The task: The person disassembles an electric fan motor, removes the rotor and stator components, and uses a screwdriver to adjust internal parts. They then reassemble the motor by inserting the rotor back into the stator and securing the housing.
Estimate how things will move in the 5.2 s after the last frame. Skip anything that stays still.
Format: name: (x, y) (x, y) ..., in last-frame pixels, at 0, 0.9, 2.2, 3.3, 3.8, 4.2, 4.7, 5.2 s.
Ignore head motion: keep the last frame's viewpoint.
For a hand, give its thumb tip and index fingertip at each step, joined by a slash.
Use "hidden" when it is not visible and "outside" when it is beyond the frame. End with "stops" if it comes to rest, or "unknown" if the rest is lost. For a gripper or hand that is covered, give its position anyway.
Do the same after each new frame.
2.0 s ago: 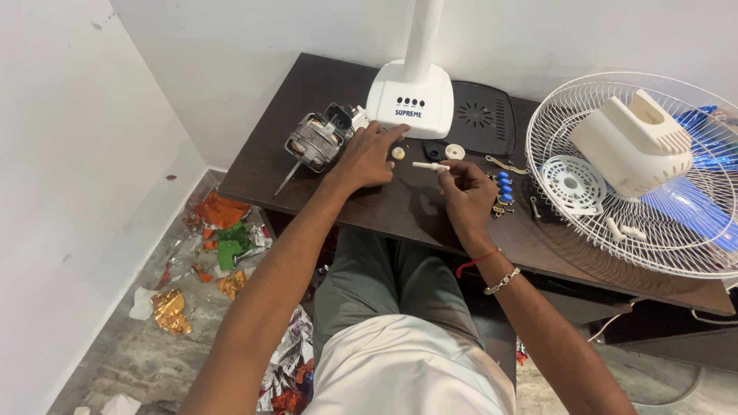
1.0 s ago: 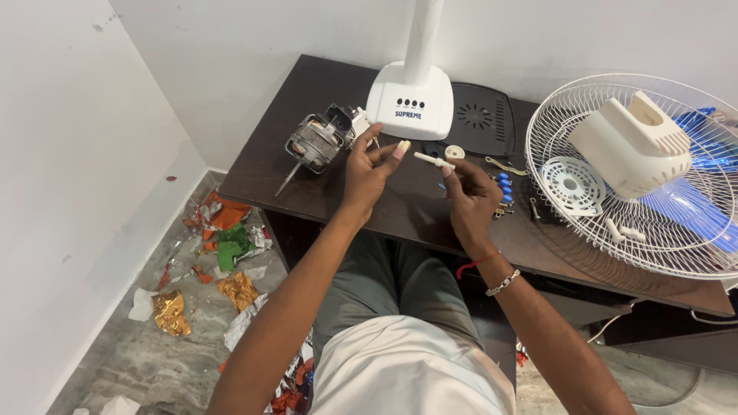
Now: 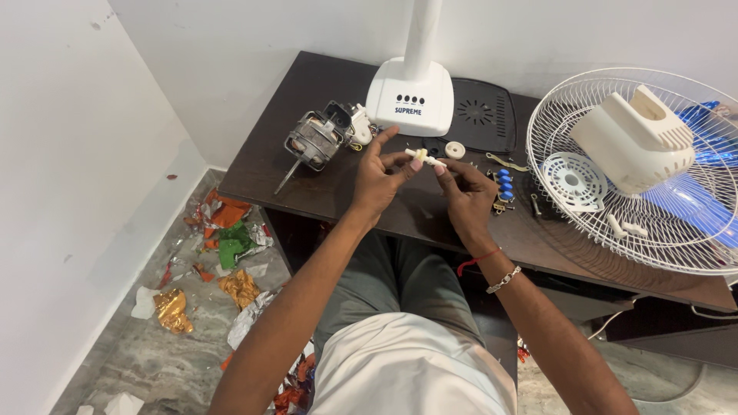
white plastic shaft: (426, 158) (425, 158) (423, 169) (406, 144) stops
small cream gear: (420, 156) (429, 159) (418, 169) (406, 145) stops
metal fan motor: (316, 138) (316, 138) (316, 138) (316, 138) (316, 138) (316, 138) (320, 135) (324, 154)
left hand: (422, 164)/(397, 130) (427, 170)/(407, 128) (408, 172)/(408, 151) (393, 150)/(396, 130) (378, 177)/(360, 154) (332, 164)/(276, 127) (341, 153)/(290, 114) (346, 179)/(310, 135)
right hand: (439, 169)/(439, 162) (440, 168)/(438, 163) (437, 170)/(438, 160) (473, 169)/(474, 153) (465, 191)/(459, 188) (462, 190)/(454, 184) (453, 199)/(452, 185) (445, 208)/(445, 190)

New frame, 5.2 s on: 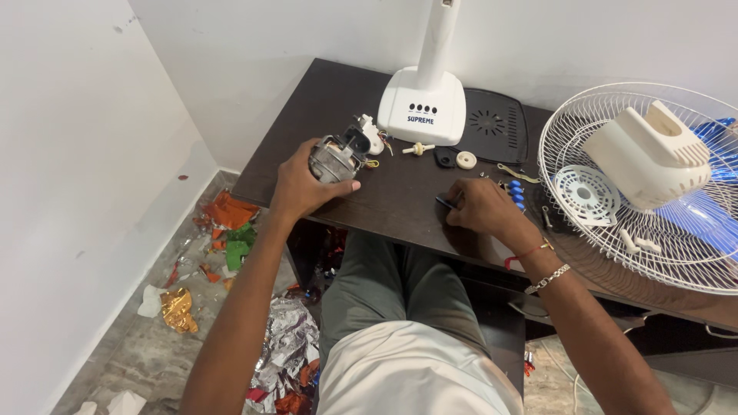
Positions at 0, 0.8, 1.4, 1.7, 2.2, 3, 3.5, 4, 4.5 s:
metal fan motor: (336, 159) (356, 190) (363, 174) (362, 174) (369, 172) (388, 169) (389, 175) (388, 186) (380, 179)
thin blue screwdriver: (445, 203) (445, 203) (431, 187) (422, 193) (416, 199) (438, 190) (434, 192) (431, 195) (439, 186)
white plastic motor bracket with wires: (372, 136) (372, 144) (381, 148) (376, 143) (374, 145) (374, 145) (374, 145) (374, 145) (384, 148)
left hand: (356, 185)/(322, 140) (351, 229)/(364, 163) (354, 213)/(373, 135) (358, 216)/(361, 125) (363, 208)/(337, 122) (344, 177)/(334, 132) (378, 213)/(357, 140) (387, 221)/(373, 152) (392, 211)/(375, 132)
right hand: (454, 217)/(454, 198) (451, 216)/(449, 199) (435, 196)/(436, 183) (420, 189)/(416, 174) (411, 191)/(413, 183) (435, 170)/(427, 182) (434, 173)/(424, 174) (431, 179)/(426, 172) (419, 197)/(420, 177)

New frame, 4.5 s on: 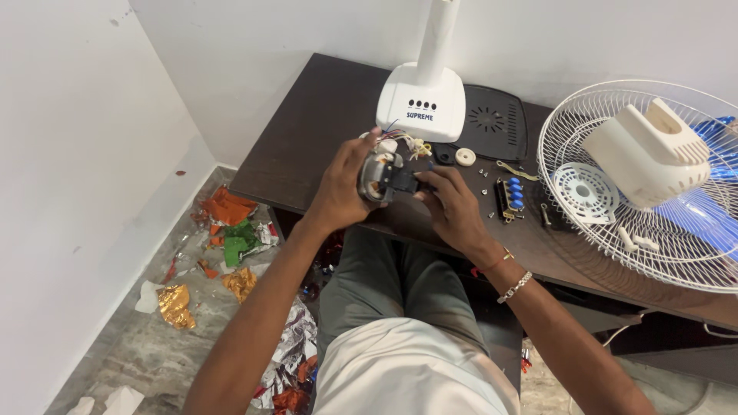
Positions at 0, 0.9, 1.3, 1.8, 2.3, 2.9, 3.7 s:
metal fan motor: (381, 176) (369, 162) (361, 155) (355, 152) (375, 165) (378, 166) (386, 168)
thin blue screwdriver: (440, 183) (457, 165) (457, 163) (421, 164) (422, 166) (418, 174) (440, 163)
white plastic motor bracket with wires: (384, 145) (398, 151) (395, 154) (391, 154) (398, 149) (395, 150) hidden
left hand: (392, 208)/(376, 129) (389, 196)/(368, 131) (384, 191)/(361, 127) (381, 185)/(354, 122) (394, 198)/(376, 132) (384, 205)/(381, 133) (401, 204)/(389, 137)
right hand: (419, 195)/(420, 174) (455, 174)/(452, 147) (466, 157)/(456, 148) (414, 165)/(406, 161) (417, 173)/(423, 159) (414, 176)/(423, 179) (426, 159)/(429, 156)

